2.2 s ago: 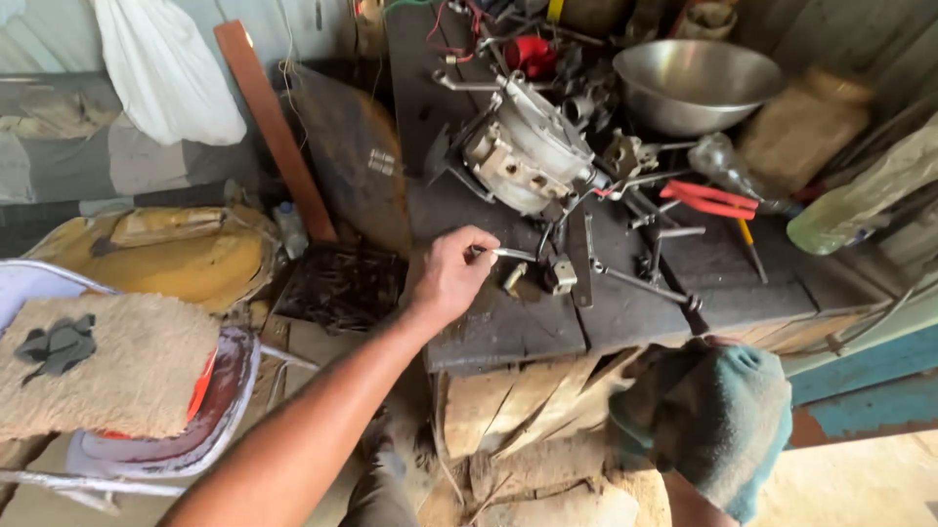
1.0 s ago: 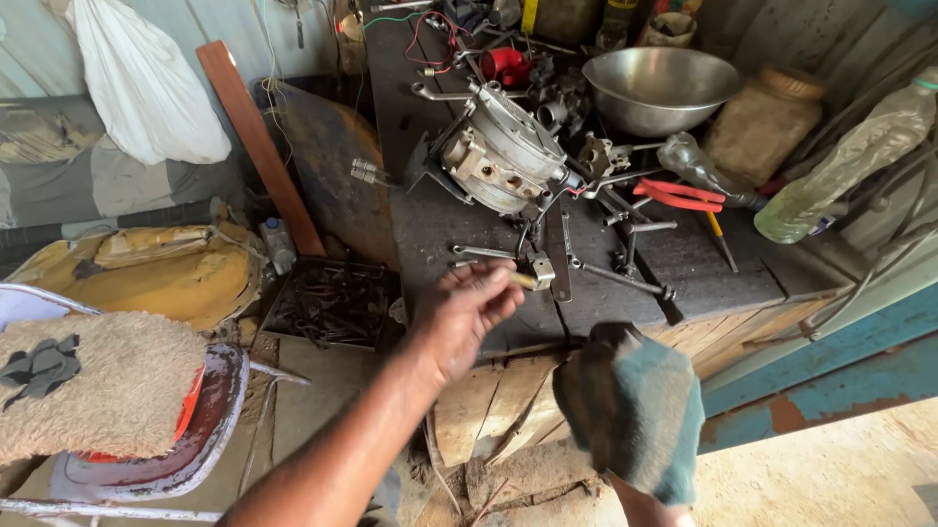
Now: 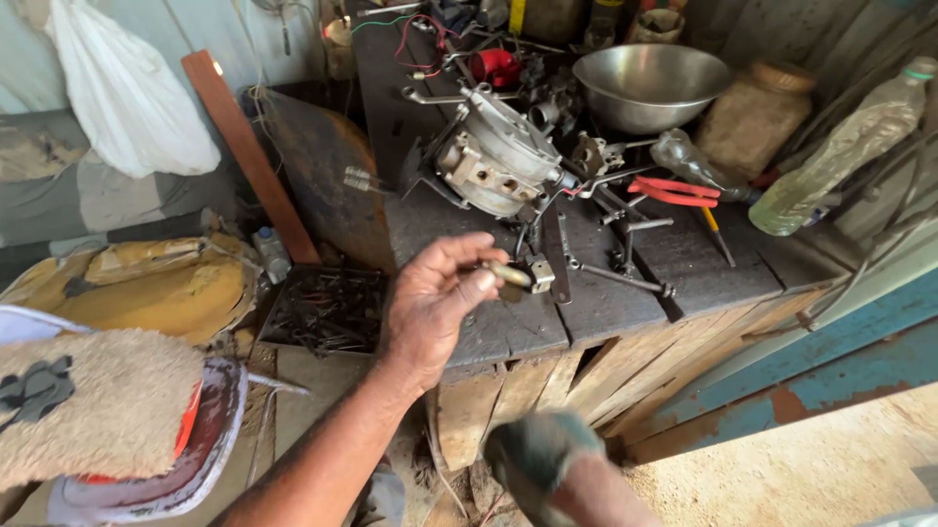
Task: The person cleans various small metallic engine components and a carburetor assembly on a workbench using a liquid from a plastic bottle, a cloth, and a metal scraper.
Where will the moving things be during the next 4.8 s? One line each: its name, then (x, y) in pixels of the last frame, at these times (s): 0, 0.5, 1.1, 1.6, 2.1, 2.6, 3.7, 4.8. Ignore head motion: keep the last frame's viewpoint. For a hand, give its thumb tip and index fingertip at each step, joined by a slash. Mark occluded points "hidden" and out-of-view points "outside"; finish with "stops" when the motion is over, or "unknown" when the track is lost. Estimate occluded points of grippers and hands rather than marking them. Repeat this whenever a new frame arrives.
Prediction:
small brass cylindrical pin: (509, 274) (539, 249) (544, 265) (552, 278) (566, 304) (575, 309) stops
dirty teal cloth: (539, 457) (490, 325) (447, 306) stops
long dark hacksaw blade scraper: (555, 253) (555, 253) (545, 238) (582, 268) (774, 365) (745, 300) (728, 257) (776, 327)
left hand: (493, 268)/(493, 236) (525, 239)/(533, 227) (532, 272)/(534, 255) (543, 286)/(544, 273) (558, 310)/(570, 271) (565, 315)/(575, 234) (561, 320)/(569, 240) (563, 311)/(570, 245)
right hand: (487, 346)/(489, 334) (451, 366)/(447, 362) (559, 277)/(584, 265) (603, 329)/(598, 320) (651, 341)/(655, 337) (609, 305)/(616, 303) (607, 294)/(604, 290) (608, 306)/(610, 299)

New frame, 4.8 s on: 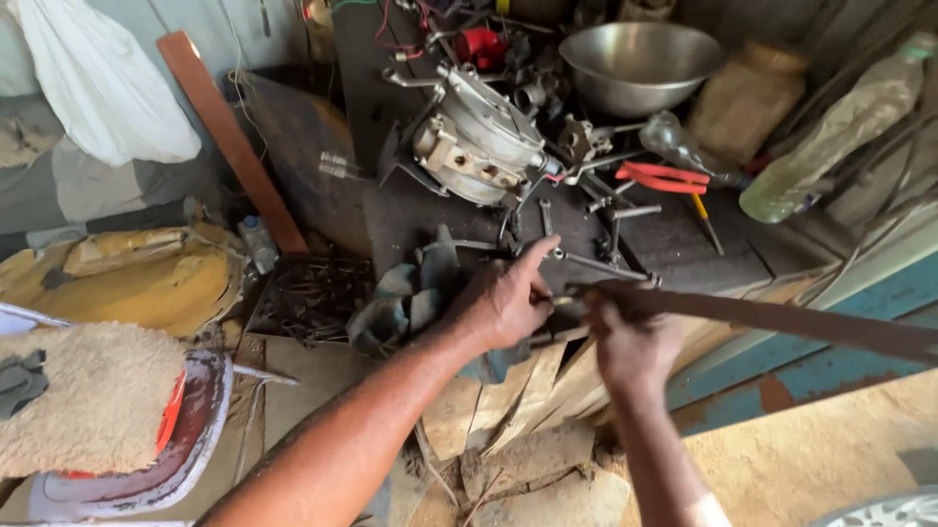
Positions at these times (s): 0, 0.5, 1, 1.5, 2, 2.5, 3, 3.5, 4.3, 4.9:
long dark hacksaw blade scraper: (769, 318) (753, 299) (751, 278) (767, 283) (744, 254) (778, 384) (768, 348) (749, 323) (743, 285) (748, 253)
left hand: (549, 301)/(556, 231) (542, 301)/(552, 240) (548, 296)/(558, 234) (549, 297)/(557, 239) (547, 302)/(558, 243) (551, 303)/(552, 278) (553, 303)/(544, 292) stops
right hand: (596, 295)/(599, 287) (602, 288)/(603, 278) (593, 280)/(596, 273) (595, 284)/(599, 271) (590, 286)/(594, 275) (636, 329)/(643, 323) (610, 299)/(616, 292) (596, 294)/(602, 290) (600, 292)/(600, 289) (597, 288)/(594, 282)

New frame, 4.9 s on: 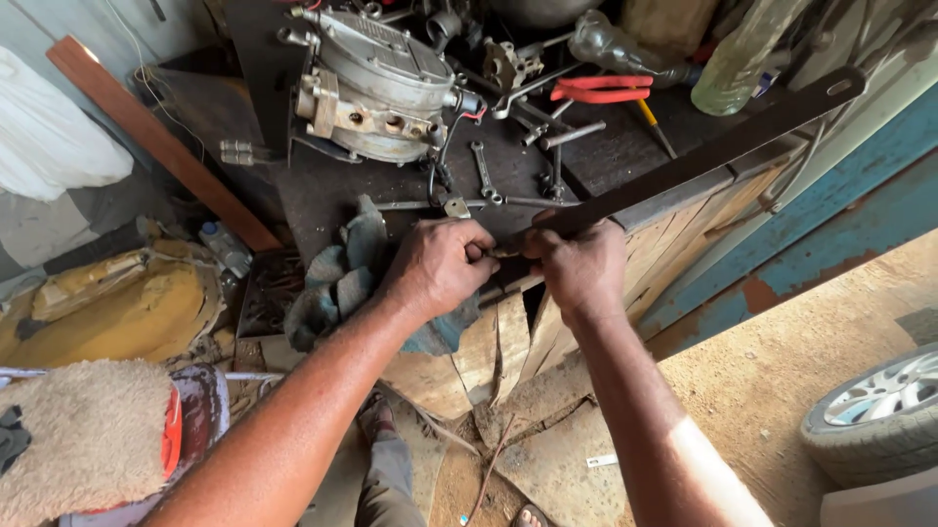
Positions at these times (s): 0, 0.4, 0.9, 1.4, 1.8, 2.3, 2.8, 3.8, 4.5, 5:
small brass cylindrical pin: (500, 253) (495, 251) (495, 253) (497, 252) (499, 252) (496, 249) (495, 249) (490, 238) (516, 206) (524, 211)
long dark hacksaw blade scraper: (689, 164) (676, 180) (683, 184) (695, 210) (700, 212) (686, 218) (690, 195) (728, 219) (718, 223) (723, 212)
left hand: (489, 263)/(486, 245) (490, 258)/(487, 243) (492, 259)/(486, 243) (489, 256)/(486, 249) (485, 260)/(484, 246) (484, 261)/(485, 247) (486, 261)/(485, 243) (481, 251)/(485, 238) (487, 248)/(490, 206) (494, 250)/(495, 211)
right hand: (536, 236)/(532, 230) (529, 248)/(525, 238) (530, 244)/(528, 240) (541, 239)/(543, 235) (542, 240)/(546, 231) (547, 238)/(545, 235) (533, 239)/(533, 231) (560, 240)/(562, 229) (562, 244)/(565, 239) (567, 249)/(571, 242)

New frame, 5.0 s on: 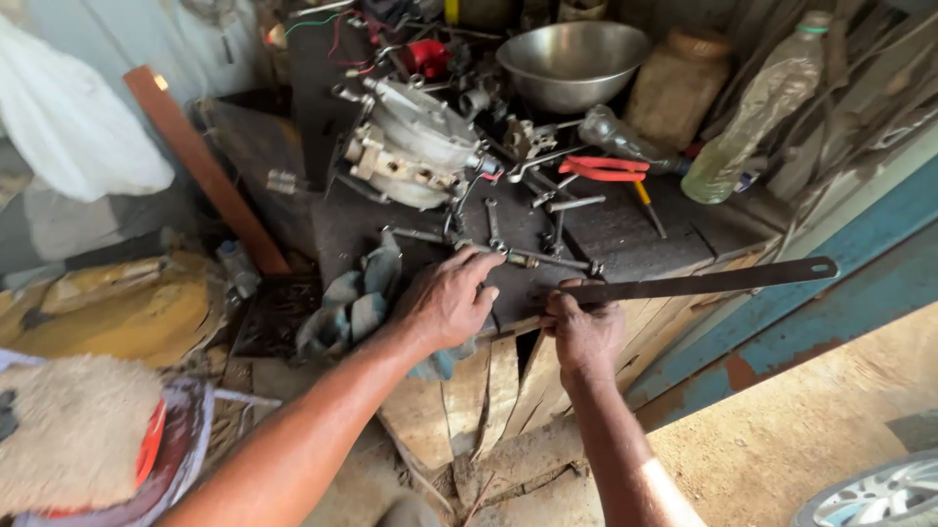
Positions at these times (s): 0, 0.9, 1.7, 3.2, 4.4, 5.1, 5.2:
small brass cylindrical pin: (520, 261) hidden (510, 277) (509, 284) (500, 282) (509, 284) (508, 289)
long dark hacksaw blade scraper: (689, 284) (679, 283) (695, 305) (701, 250) (672, 227) (711, 234) (664, 234)
left hand: (490, 291)/(495, 258) (525, 276)/(518, 275) (496, 285)/(498, 278) (494, 293)/(496, 284) (493, 295)/(494, 283) (497, 298)/(497, 287) (500, 298)/(499, 287)
right hand: (555, 299)/(559, 294) (550, 292)/(550, 293) (557, 298)/(562, 290) (559, 271)/(559, 266) (533, 275)/(536, 262) (555, 262)/(553, 252) (529, 281)/(530, 273)

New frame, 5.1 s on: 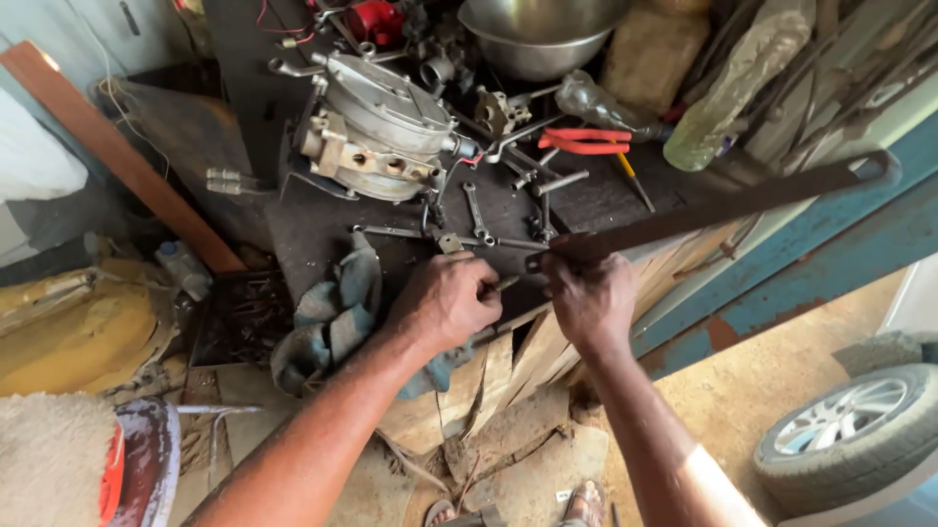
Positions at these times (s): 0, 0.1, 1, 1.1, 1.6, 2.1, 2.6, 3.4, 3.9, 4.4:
small brass cylindrical pin: (503, 284) (502, 289) (499, 285) (502, 288) (500, 291) (505, 281) (503, 288) (469, 298) (475, 295) (468, 290)
long dark hacksaw blade scraper: (712, 214) (661, 217) (656, 209) (672, 204) (645, 207) (678, 218) (665, 200) (662, 385) (645, 322) (656, 234)
left hand: (491, 300)/(489, 287) (495, 300)/(491, 287) (495, 301)/(483, 297) (496, 299)/(484, 298) (498, 303)/(486, 296) (497, 300)/(482, 297) (490, 300)/(478, 301) (457, 308)/(462, 296) (460, 308)/(459, 306) (456, 309)/(450, 309)
right hand: (550, 256)/(546, 246) (525, 279)/(524, 270) (520, 275)/(520, 262) (540, 266)/(541, 257) (523, 275)/(526, 264) (537, 269)/(533, 255) (533, 259)/(529, 251) (531, 342)/(536, 333) (498, 291)/(500, 294) (515, 268)/(517, 262)

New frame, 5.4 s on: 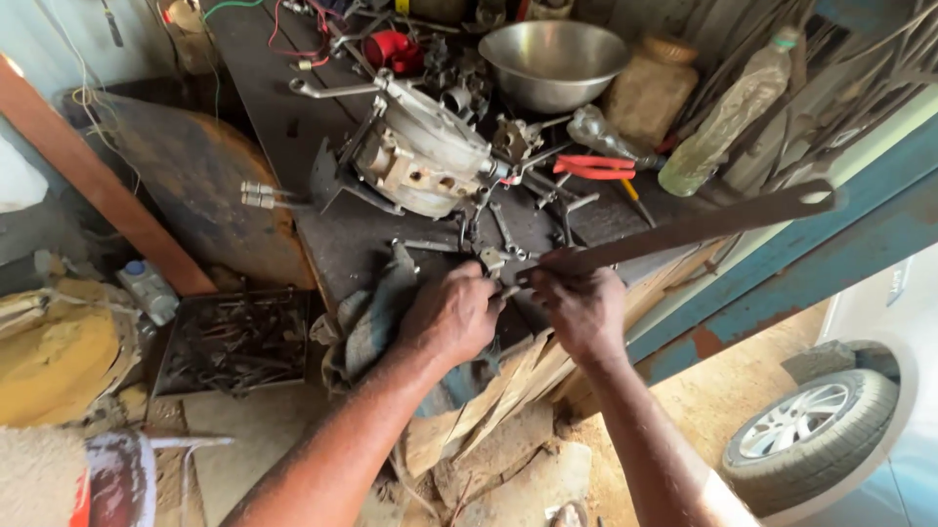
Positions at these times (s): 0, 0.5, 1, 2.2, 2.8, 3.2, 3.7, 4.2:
small brass cylindrical pin: (507, 293) (508, 294) (510, 290) (508, 279) (503, 269) (489, 243) hidden hidden
dirty teal cloth: (381, 329) (381, 329) (381, 329) (381, 329) (381, 329) (460, 363) (529, 354) (502, 359)
long dark hacksaw blade scraper: (680, 234) (715, 287) (677, 254) (630, 206) (582, 224) stops
left hand: (501, 295)/(489, 301) (504, 304)/(493, 284) (502, 299)/(492, 296) (502, 290)/(493, 284) (491, 279)/(489, 261) (474, 251)/(472, 239) (488, 296)/(484, 310) (486, 298)/(484, 304)
right hand: (539, 273)/(541, 263) (578, 286)/(578, 280) (548, 289)/(543, 283) (573, 261)/(564, 253) (505, 332)/(519, 333) (534, 318)/(523, 338) (502, 324)/(503, 305) (491, 309)/(503, 301)

